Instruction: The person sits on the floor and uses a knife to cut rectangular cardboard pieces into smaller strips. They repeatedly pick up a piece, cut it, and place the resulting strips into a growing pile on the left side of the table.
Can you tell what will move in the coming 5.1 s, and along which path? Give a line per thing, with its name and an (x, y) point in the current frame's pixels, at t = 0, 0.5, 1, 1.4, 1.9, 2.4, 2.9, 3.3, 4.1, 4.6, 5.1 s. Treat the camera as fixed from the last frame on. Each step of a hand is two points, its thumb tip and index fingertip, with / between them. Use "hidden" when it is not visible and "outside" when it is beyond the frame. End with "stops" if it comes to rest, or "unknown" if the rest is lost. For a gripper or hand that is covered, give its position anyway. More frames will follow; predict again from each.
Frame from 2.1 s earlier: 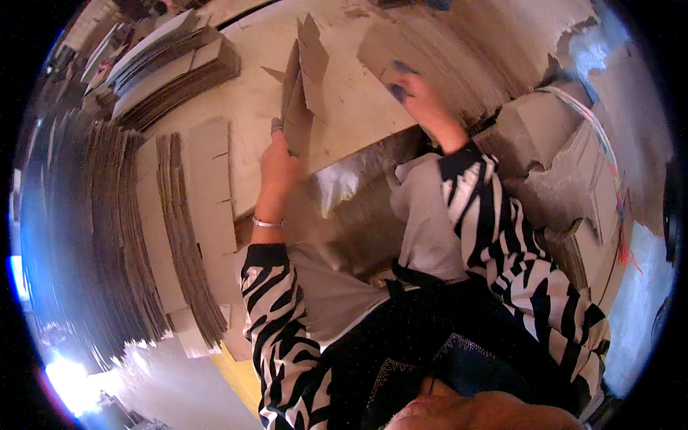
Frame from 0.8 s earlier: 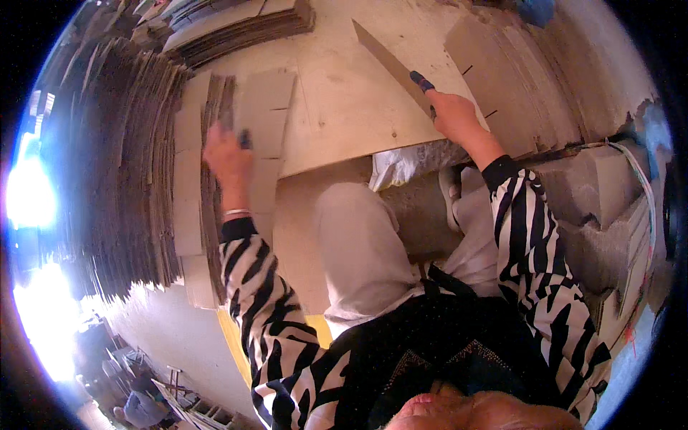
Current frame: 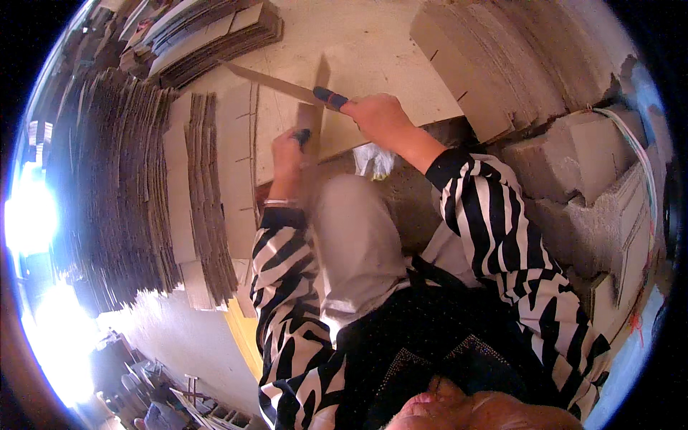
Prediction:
short slotted cardboard strip: (299, 92) (306, 108) (307, 93) (302, 102) (317, 99) (360, 66) (332, 68) (332, 68) (337, 59) (340, 54) (355, 59)
long slotted cardboard strip: (310, 140) (331, 136) (329, 143) (331, 145) (342, 142) (349, 128) (296, 136) (296, 136) (296, 136) (296, 136) (316, 132)
long slotted cardboard strip: (237, 167) (237, 167) (241, 153) (247, 154) (285, 137) (309, 112) (293, 115) (306, 92) (286, 103) (271, 125) (280, 118)
short slotted cardboard strip: hidden hidden hidden hidden hidden hidden (442, 57) (454, 61) (343, 56) (296, 113) (291, 123)
short slotted cardboard strip: hidden hidden hidden hidden hidden hidden hidden hidden (304, 39) (318, 80) (318, 80)
left hand: (300, 138)/(309, 133) (330, 145)/(329, 143) (260, 148)/(245, 145) (259, 151)/(256, 144) (270, 134)/(271, 131) (269, 150)/(257, 136) (229, 176)/(227, 167) (270, 157)/(264, 149) (266, 146)/(256, 134) (262, 144)/(255, 135) (295, 160)/(296, 150)
right hand: (359, 118)/(350, 112) (373, 126)/(361, 116) (378, 120)/(365, 108) (360, 123)/(346, 116) (356, 118)/(345, 114) (395, 96)/(386, 86) (410, 74)/(407, 56) (495, 95)/(497, 78) (372, 55)/(374, 38) (337, 118)/(325, 106) (336, 143)/(326, 134)

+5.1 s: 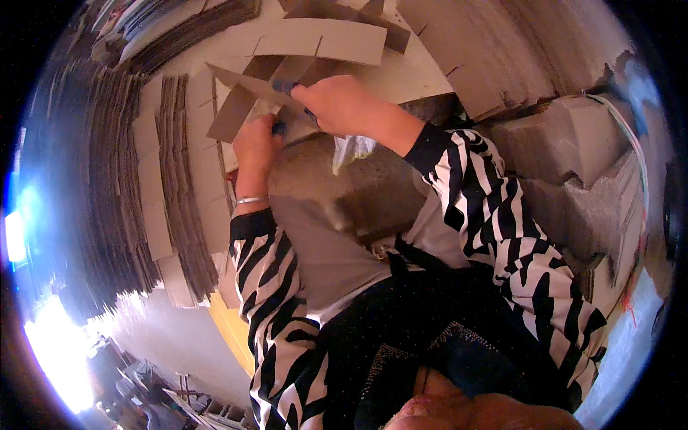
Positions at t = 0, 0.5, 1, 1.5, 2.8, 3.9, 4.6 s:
short slotted cardboard strip: (349, 14) (358, 8) (349, 2) (367, 1) (365, 6) hidden hidden
long slotted cardboard strip: (301, 95) (328, 83) (349, 72) (335, 68) (339, 79) (337, 78) (347, 77)
long slotted cardboard strip: (249, 88) (249, 88) (280, 64) (284, 55) (280, 64) (279, 63) (287, 62)
short slotted cardboard strip: (269, 92) (282, 90) (300, 103) (305, 108) (296, 116) (292, 115) (297, 112)
short slotted cardboard strip: (296, 39) (296, 39) (324, 33) (309, 21) (327, 25) (326, 42) (333, 43)
short slotted cardboard strip: hidden hidden hidden hidden (371, 61) (348, 21) (348, 21)
left hand: (272, 134)/(273, 124) (294, 128)/(294, 120) (268, 105)/(261, 91) (266, 87)/(256, 78) (255, 98)/(251, 93) (252, 100)/(246, 93) (261, 91)/(257, 85)
right hand: (318, 113)/(307, 103) (339, 99)/(328, 94) (370, 38)/(368, 29) (370, 45)/(374, 33) (395, 51)/(379, 35) (377, 66)/(360, 53) (391, 68)/(380, 59)

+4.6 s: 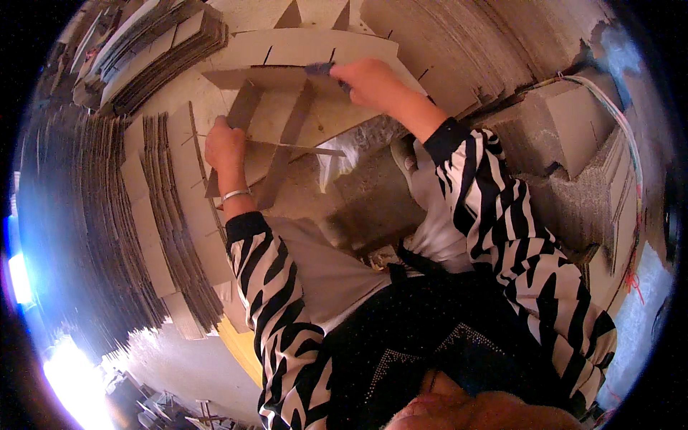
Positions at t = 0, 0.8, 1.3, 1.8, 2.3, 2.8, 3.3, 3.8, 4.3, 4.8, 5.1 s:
long slotted cardboard strip: (298, 114) (292, 126) (298, 88) (141, 160) hidden hidden hidden hidden hidden hidden hidden
long slotted cardboard strip: (247, 102) (244, 107) (288, 87) (123, 171) (144, 236) (138, 239) stops
short slotted cardboard strip: (271, 145) (256, 171) hidden hidden hidden hidden hidden hidden hidden hidden hidden
short slotted cardboard strip: (282, 78) (277, 108) hidden hidden hidden hidden hidden hidden hidden hidden hidden
short slotted cardboard strip: (301, 47) (305, 52) (319, 46) (315, 60) (289, 71) (279, 78) (224, 110) (252, 106) (262, 99) (237, 113) (237, 121)
long slotted cardboard strip: hidden hidden hidden hidden (195, 200) (191, 189) (262, 146) (276, 161) (281, 158) (273, 158) (272, 161)
long slotted cardboard strip: hidden hidden hidden hidden hidden hidden (176, 205) (176, 205) (199, 180) (226, 163) (229, 164)
left hand: (232, 131)/(227, 125) (223, 148)/(217, 133) (309, 146)/(287, 131) (164, 197)/(154, 179) (174, 266)/(164, 260) (197, 172)/(188, 177) (249, 153)/(250, 145) (243, 148)/(238, 141) (217, 183)/(212, 180) (209, 165)/(209, 165) (210, 167)/(215, 164)
right hand: (352, 85)/(339, 79) (351, 44)/(349, 33) (348, 44)/(348, 35) (354, 65)/(348, 57) (341, 80)/(332, 70) (343, 100)/(329, 87) (304, 119)/(288, 117) (315, 118)/(300, 108) (320, 118)/(302, 106) (297, 130)/(277, 126) (300, 127)/(284, 124)

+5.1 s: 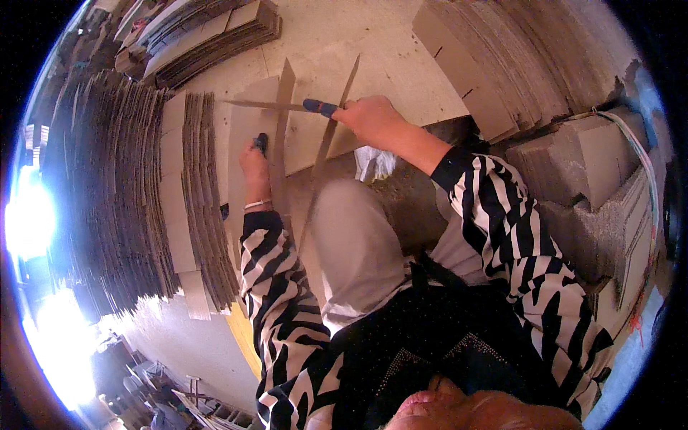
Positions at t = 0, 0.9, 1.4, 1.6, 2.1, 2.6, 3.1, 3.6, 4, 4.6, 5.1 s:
short slotted cardboard strip: (292, 106) (373, 56) (368, 39) (368, 39) (366, 38) (367, 32) (364, 43) (378, 36) (373, 36) (378, 36) (380, 34)
long slotted cardboard strip: (323, 150) (349, 121) (349, 121) (349, 121) (349, 121) (349, 121) (349, 121) (350, 117) (345, 105) (361, 103) (362, 101)
long slotted cardboard strip: (277, 145) (313, 108) (307, 91) (298, 98) (278, 131) (283, 124) (281, 111) (296, 110) stops
short slotted cardboard strip: hidden (449, 51) (444, 50) (326, 32) (305, 103) (312, 99) (291, 119) (302, 109) (298, 107) (308, 108) (313, 109)
short slotted cardboard strip: hidden hidden hidden (373, 59) (354, 68) stops
left hand: (255, 144)/(260, 142) (246, 189)/(245, 172) (274, 150)/(268, 141) (267, 145)/(257, 134) (270, 152)/(260, 140) (274, 139)/(271, 128) (276, 132)/(270, 121) (321, 154)/(324, 140) (322, 149)/(327, 134) (330, 152)/(333, 138) (335, 154)/(338, 142)
right hand: (352, 124)/(337, 118) (459, 75)/(460, 56) (472, 51)/(475, 32) (390, 47)/(391, 34) (348, 105)/(340, 91) (360, 97)/(349, 86) (363, 127)/(343, 118) (377, 134)/(359, 123) (374, 129)/(356, 118) (379, 128)/(363, 120) (378, 134)/(364, 124)

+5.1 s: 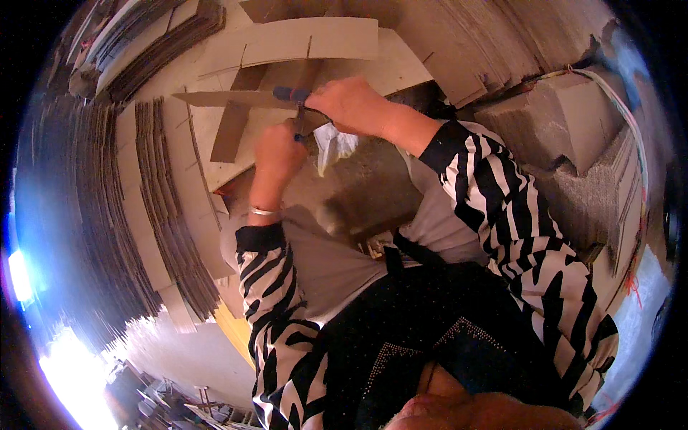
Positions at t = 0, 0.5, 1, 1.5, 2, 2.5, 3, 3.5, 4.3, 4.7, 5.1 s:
long slotted cardboard strip: (305, 81) (305, 83) (305, 89) (302, 93) (301, 101) (299, 98) (309, 99) (81, 138) hidden hidden hidden
long slotted cardboard strip: (240, 99) (246, 87) (252, 73) (246, 78) (244, 88) (244, 85) (301, 97) (69, 145) (122, 215) stops
short slotted cardboard strip: (253, 99) (262, 101) (272, 106) (270, 133) (271, 132) (263, 128) hidden hidden hidden hidden hidden
short slotted cardboard strip: (288, 40) (288, 40) (279, 34) (297, 24) (282, 40) (286, 69) hidden hidden hidden hidden hidden
short slotted cardboard strip: hidden hidden hidden (344, 5) (293, 13) (297, 24) (270, 40) (306, 48) (296, 47) (284, 47) (283, 46)
long slotted cardboard strip: hidden hidden hidden hidden hidden hidden hidden (183, 191) (185, 171) (236, 146) (235, 125)
left hand: (286, 142)/(287, 129) (259, 128)/(255, 107) (245, 103)/(234, 93) (228, 119)/(220, 104) (226, 117)/(223, 106) (216, 114)/(204, 101) (312, 120)/(300, 97) (120, 219)/(104, 195) (216, 158)/(197, 151) (250, 167)/(243, 154) (241, 135)/(237, 125)
right hand: (328, 113)/(310, 105) (332, 112)/(313, 108) (342, 36)/(346, 19) outside (347, 47)/(338, 35) (359, 33)/(351, 20) (303, 43)/(306, 38) (345, 57)/(338, 47) (349, 64)/(336, 51) (336, 66)/(327, 59) (324, 69)/(312, 62)

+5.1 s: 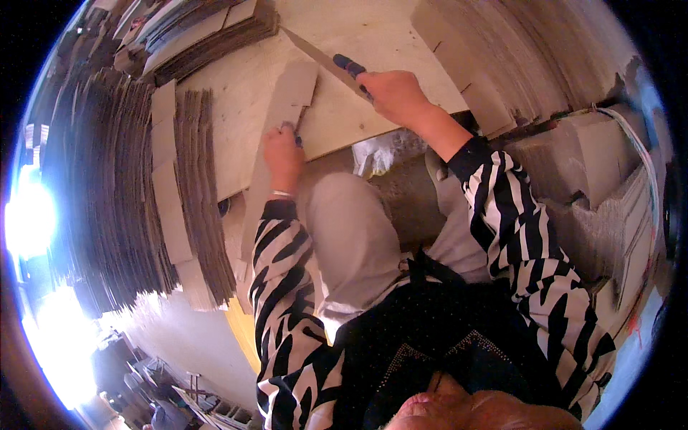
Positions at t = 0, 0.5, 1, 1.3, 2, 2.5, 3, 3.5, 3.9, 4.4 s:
short slotted cardboard strip: (331, 67) (280, 62) (304, 94) (349, 66) (301, 73) (277, 89) (302, 105) (329, 59) (342, 64) (345, 34)
long slotted cardboard strip: (279, 134) (271, 152) (328, 134) (349, 134) (322, 148) (316, 147) (328, 155) (326, 133) stops
long slotted cardboard strip: hidden hidden (272, 153) (283, 139) (262, 147) (275, 143) (287, 155) (290, 123) (291, 126) (291, 97)
long slotted cardboard strip: hidden hidden hidden hidden hidden (262, 155) (262, 155) (231, 156) (228, 171) (228, 171)
short slotted cardboard strip: hidden hidden hidden hidden hidden hidden hidden (442, 64) (442, 64) (414, 34)
left hand: (282, 145)/(280, 135) (283, 137)/(290, 133) (316, 137)/(325, 133) (299, 145)/(285, 133) (268, 145)/(268, 134) (257, 122)/(265, 124) (276, 124)/(278, 122) (243, 176)/(233, 163) (248, 215)/(244, 195) (254, 171)/(247, 159)
right hand: (369, 95)/(359, 86) (342, 96)/(332, 90) (358, 107)/(349, 98) (383, 92)/(375, 84) (355, 103)/(337, 91) (344, 109)/(327, 103) (356, 117)/(345, 110) (377, 75)/(367, 61) (463, 83)/(471, 61) (420, 51)/(422, 34)

